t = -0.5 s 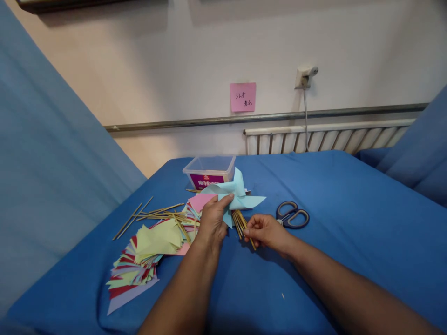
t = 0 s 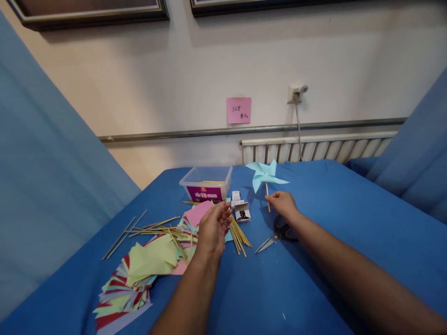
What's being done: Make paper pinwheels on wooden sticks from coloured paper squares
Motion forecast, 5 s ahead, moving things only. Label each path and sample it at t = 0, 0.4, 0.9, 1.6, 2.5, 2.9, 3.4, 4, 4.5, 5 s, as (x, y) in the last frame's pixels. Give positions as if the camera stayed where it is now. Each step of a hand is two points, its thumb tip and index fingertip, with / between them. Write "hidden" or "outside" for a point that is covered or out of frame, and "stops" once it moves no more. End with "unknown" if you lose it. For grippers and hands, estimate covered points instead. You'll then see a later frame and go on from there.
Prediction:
light blue paper pinwheel on a wooden stick: (265, 176) (256, 175) stops
pink pinwheel paper: (198, 212) (198, 212) (198, 212) (198, 212) (207, 210) (197, 195) (250, 204) (247, 206) stops
left hand: (225, 204)/(225, 204) (234, 211)/(232, 207) (236, 211)/(234, 209) (259, 228)/(258, 226) (209, 220)/(205, 221) (197, 199)/(196, 203) (241, 204)/(239, 206) (244, 205)/(245, 202) (240, 206)/(238, 200) (245, 208)/(245, 202)
right hand: (266, 197)/(269, 204) (260, 187)/(262, 191) (257, 188)/(260, 191) (257, 212)/(255, 218) (252, 219)/(251, 227) (252, 217)/(251, 224) (262, 204)/(256, 208) (257, 211)/(258, 215) (260, 220)/(256, 201) (252, 219)/(251, 219)

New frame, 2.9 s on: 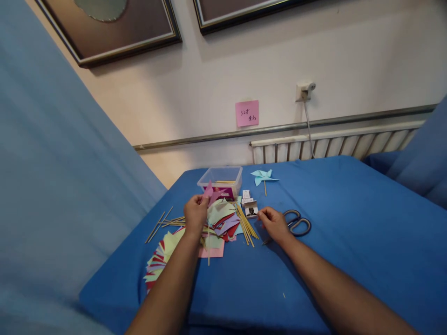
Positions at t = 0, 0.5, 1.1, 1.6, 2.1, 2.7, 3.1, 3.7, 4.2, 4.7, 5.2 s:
pink pinwheel paper: (211, 194) (255, 202) (253, 203) (249, 205) (251, 203) (253, 205) stops
left hand: (211, 197)/(211, 200) (248, 201)/(246, 203) (250, 203)/(252, 200) (248, 203)/(246, 198) (251, 205)/(252, 200) (257, 209)/(257, 203) (260, 211)/(258, 205) stops
right hand: (258, 213)/(258, 219) (267, 201)/(262, 205) (262, 207)/(264, 211) (265, 215)/(262, 199) (258, 214)/(257, 214) (263, 211)/(262, 215) stops

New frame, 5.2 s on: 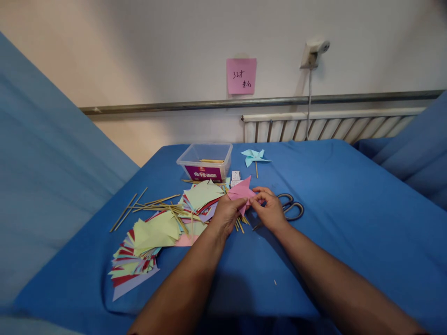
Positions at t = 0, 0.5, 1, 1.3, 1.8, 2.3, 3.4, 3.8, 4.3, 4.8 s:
pink pinwheel paper: (242, 193) (242, 193) (242, 192) (242, 192) (248, 199) (251, 207) (251, 197) (251, 195) (240, 192) (243, 191)
left hand: (252, 200)/(249, 192) (252, 200)/(249, 191) (251, 200)/(248, 191) (251, 198)/(247, 191) (249, 203)/(248, 197) (249, 210)/(250, 204) (253, 200)/(251, 203) (250, 199)/(249, 201) (239, 193)/(240, 187) (245, 196)/(243, 196)
right hand: (252, 199)/(252, 203) (252, 199)/(252, 203) (252, 199)/(251, 203) (251, 199)/(252, 203) (255, 197)/(260, 181) (250, 206)/(250, 195) (254, 196)/(257, 192) (255, 195)/(258, 188) (251, 207)/(245, 199) (251, 202)/(251, 203)

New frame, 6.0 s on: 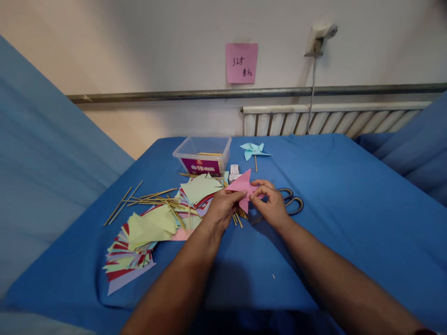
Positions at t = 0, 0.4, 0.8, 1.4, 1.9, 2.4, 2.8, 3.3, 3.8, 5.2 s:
pink pinwheel paper: (243, 189) (243, 189) (243, 188) (242, 187) (242, 183) (244, 181) (244, 182) (246, 184) (247, 186) (251, 199)
left hand: (250, 195)/(246, 196) (250, 194)/(246, 195) (250, 193)/(247, 196) (249, 192)/(246, 195) (244, 186)/(243, 186) (244, 186)/(241, 191) (244, 186)/(242, 189) (248, 188)/(245, 192) (250, 190)/(246, 194) (252, 200)/(247, 203)
right hand: (252, 196)/(252, 199) (252, 196)/(252, 199) (252, 195)/(252, 199) (252, 195)/(253, 199) (250, 196)/(251, 198) (251, 194)/(250, 196) (251, 194)/(251, 197) (253, 192)/(252, 198) (254, 191)/(254, 198) (255, 194)/(256, 186)

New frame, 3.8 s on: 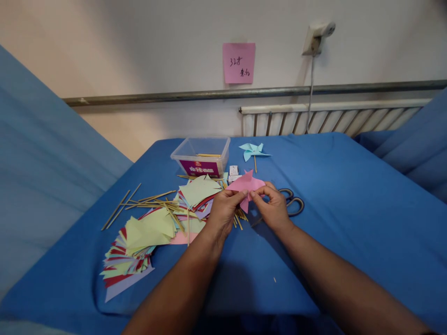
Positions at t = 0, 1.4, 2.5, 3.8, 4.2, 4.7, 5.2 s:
pink pinwheel paper: (247, 188) (251, 201) (253, 191) (240, 188) (243, 191) stops
left hand: (249, 191)/(246, 195) (252, 202)/(247, 204) (253, 194)/(254, 190) (241, 191)/(240, 185) (246, 192)/(245, 187) (248, 193)/(246, 189) (249, 193)/(248, 192)
right hand: (254, 193)/(254, 200) (255, 196)/(255, 187) (256, 188)/(259, 183) (246, 202)/(245, 200) (252, 196)/(252, 199) stops

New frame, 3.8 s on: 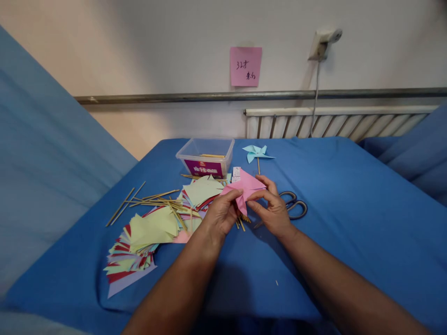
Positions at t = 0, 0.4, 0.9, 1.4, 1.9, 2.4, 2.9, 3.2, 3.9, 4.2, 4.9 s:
pink pinwheel paper: (244, 189) (247, 191) (249, 191) (249, 192) (249, 192) (250, 192) (249, 192) (254, 204) (258, 190) (256, 191) (243, 189)
left hand: (244, 191)/(244, 186) (250, 193)/(249, 188) (252, 193)/(250, 189) (253, 194)/(252, 193) (253, 194)/(252, 191) (253, 194)/(251, 191) (251, 196)/(250, 194) (254, 207)/(252, 208) (258, 196)/(256, 193) (257, 197)/(252, 195) (243, 189)/(241, 187)
right hand: (249, 203)/(249, 201) (256, 197)/(256, 200) (256, 196)/(257, 201) (257, 196)/(258, 201) (257, 197)/(258, 202) (257, 197)/(258, 202) (256, 195)/(260, 190) (254, 205)/(255, 192) (260, 189)/(265, 184) (259, 191)/(263, 186) (261, 194)/(264, 177)

